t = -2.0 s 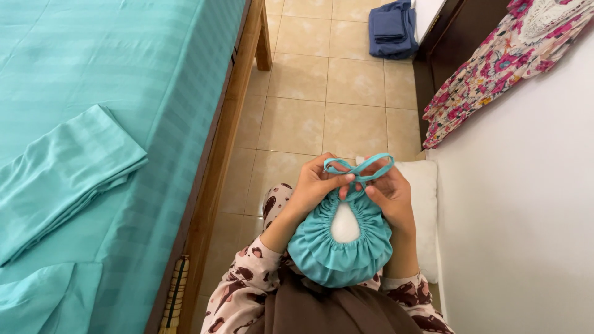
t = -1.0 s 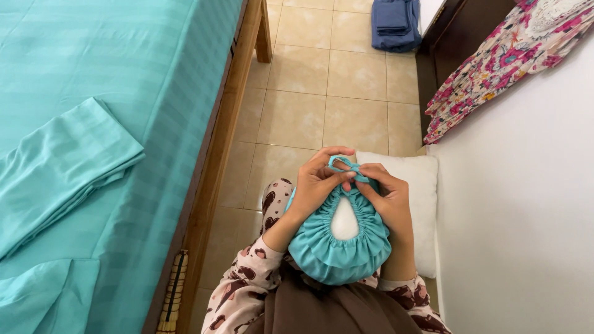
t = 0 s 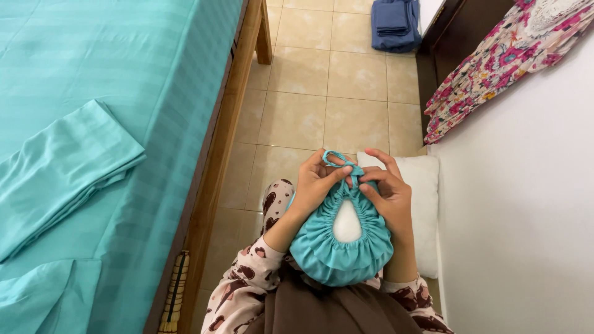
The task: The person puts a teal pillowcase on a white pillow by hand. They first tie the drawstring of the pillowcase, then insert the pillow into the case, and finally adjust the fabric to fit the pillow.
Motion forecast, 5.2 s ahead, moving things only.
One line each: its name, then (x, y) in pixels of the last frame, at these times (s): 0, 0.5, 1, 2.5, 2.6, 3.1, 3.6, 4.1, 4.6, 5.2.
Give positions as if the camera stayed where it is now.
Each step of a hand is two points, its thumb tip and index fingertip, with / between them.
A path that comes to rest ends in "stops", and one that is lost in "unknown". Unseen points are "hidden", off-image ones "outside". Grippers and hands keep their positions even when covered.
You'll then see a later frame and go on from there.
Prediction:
bolster in teal drawstring cover: (343, 238) (342, 236) (344, 238) (343, 244) (342, 245) (337, 240) (274, 196) (262, 201) (163, 136) outside
left hand: (348, 170)/(342, 165) (337, 177)/(339, 176) (314, 174)/(313, 185) (321, 239)/(316, 229) (311, 245)/(309, 234) (286, 272)/(283, 207) (287, 214)/(254, 183) (219, 231)/(202, 234) (5, 240)/outside outside
right hand: (359, 186)/(361, 178) (388, 189)/(382, 195) (377, 207)/(388, 191) (420, 248)/(412, 245) (417, 257)/(409, 253) (379, 262)/(384, 212) (305, 206)/(315, 158) (313, 188)/(315, 184) (259, 90)/(261, 82) (76, 137)/(65, 118)

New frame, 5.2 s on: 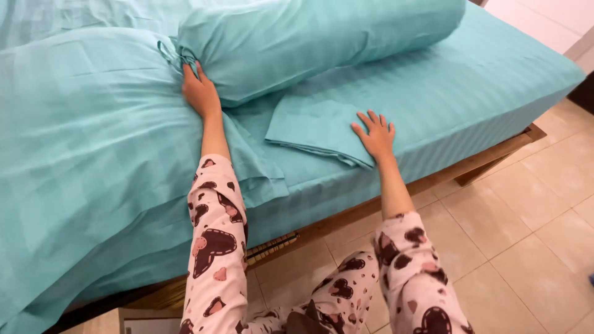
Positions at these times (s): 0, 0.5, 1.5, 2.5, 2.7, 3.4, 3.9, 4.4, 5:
bolster in teal drawstring cover: (320, 37) (545, 97) stops
teal pillowcase: (320, 127) (320, 127) outside outside outside outside outside outside outside
left hand: (197, 62)/(193, 64) (272, 76)/(263, 52) (452, 298)/(454, 297) outside outside outside outside (401, 307)/(402, 283) (470, 202)/(470, 199)
right hand: (350, 128)/(356, 114) (362, 127)/(381, 111) outside/(548, 327) outside outside outside outside outside outside

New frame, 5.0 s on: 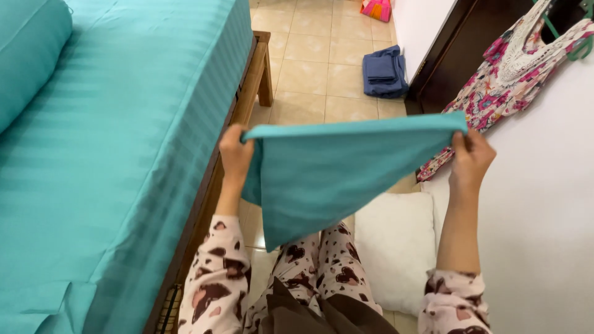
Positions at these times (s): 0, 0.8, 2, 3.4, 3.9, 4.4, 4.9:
teal pillowcase: (334, 167) (324, 257) (333, 242) (349, 201) (330, 219) (317, 258) (331, 264)
left hand: (250, 132)/(247, 131) (253, 284)/(258, 278) (290, 234)/(290, 228) (276, 174)/(281, 165) (263, 253)/(265, 242) (294, 287)/(297, 281) (324, 293)/(329, 293)
right hand: (456, 133)/(458, 128) (426, 273)/(422, 269) (388, 224)/(384, 215) (420, 183)/(420, 177) (442, 267)/(438, 258) (387, 273)/(372, 259) (444, 281)/(440, 274)

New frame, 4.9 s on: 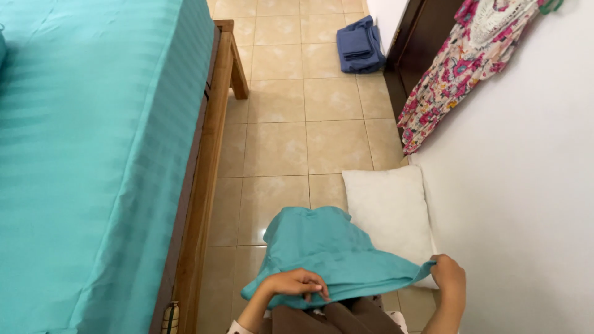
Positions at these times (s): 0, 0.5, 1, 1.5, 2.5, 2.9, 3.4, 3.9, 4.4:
teal pillowcase: (325, 258) (321, 260) (319, 273) (308, 294) (297, 306) (294, 302) (280, 302) hidden hidden
white pillow: (390, 218) (390, 218) (390, 218) (390, 218) (350, 248) (391, 266) (319, 222) (284, 284) (260, 297)
left hand: (319, 289)/(324, 289) (320, 267)/(322, 262) (297, 256)/(298, 248) (314, 255)/(311, 250) (318, 260)/(315, 256) (311, 262)/(311, 257) (305, 269)/(299, 245) (292, 311)/(282, 288) (287, 332)/(243, 306)
right hand: (438, 264)/(434, 256) (334, 287)/(331, 263) (392, 266)/(389, 255) (353, 201)/(377, 191) (330, 262)/(337, 260) (371, 230)/(388, 245) (445, 214)/(444, 220) (325, 215)/(337, 215) (321, 215)/(331, 218)

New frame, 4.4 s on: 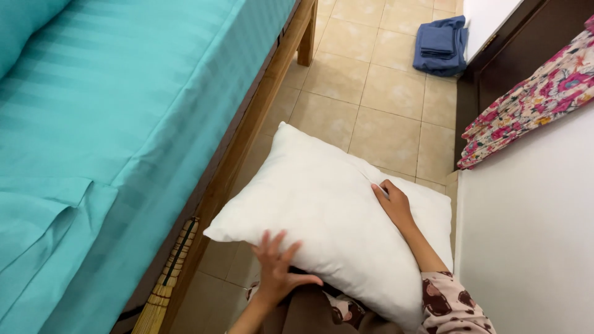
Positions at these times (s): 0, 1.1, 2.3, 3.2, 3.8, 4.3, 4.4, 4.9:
white pillow: (334, 218) (296, 213) (335, 164) (321, 172) (335, 169) (309, 167) (294, 161) (318, 187)
left hand: (321, 277)/(290, 240) (325, 221)/(341, 202) (332, 229)/(355, 186) (338, 223)/(343, 192) (342, 224)/(349, 190) (332, 224)/(332, 190) (327, 225)/(332, 193) (260, 221)/(252, 195)
right hand: (373, 185)/(381, 192) (333, 173)/(344, 149) (339, 231)/(353, 197) (334, 168)/(338, 155) (312, 164)/(339, 127) (301, 169)/(306, 126) (301, 167)/(308, 127) (305, 163)/(315, 127)

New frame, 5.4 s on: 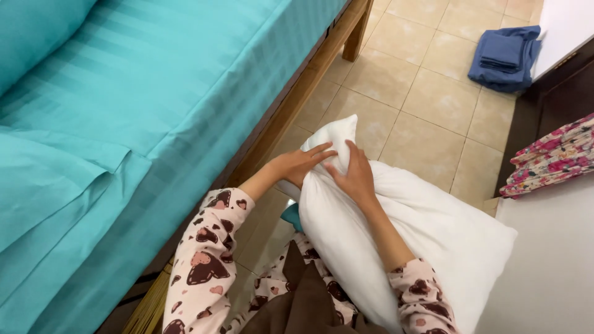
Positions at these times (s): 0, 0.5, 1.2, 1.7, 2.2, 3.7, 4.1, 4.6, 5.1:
white pillow: (394, 227) (399, 227) (399, 234) (392, 223) (404, 235) (393, 224) (389, 221) (388, 214) (387, 220)
left hand: (313, 192)/(335, 152) (309, 185)/(328, 146) (334, 182)/(350, 161) (328, 173)/(336, 156) (330, 169)/(326, 158) (345, 191)/(352, 179) (337, 182)/(340, 173) (337, 206)/(353, 168) (316, 189)/(312, 149)
right hand: (325, 166)/(349, 140) (321, 193)/(340, 150) (352, 167)/(369, 155) (400, 156)/(410, 151) (340, 232)/(364, 176) (360, 219)/(386, 181) (325, 199)/(350, 175) (342, 208)/(377, 164) (338, 208)/(342, 175)

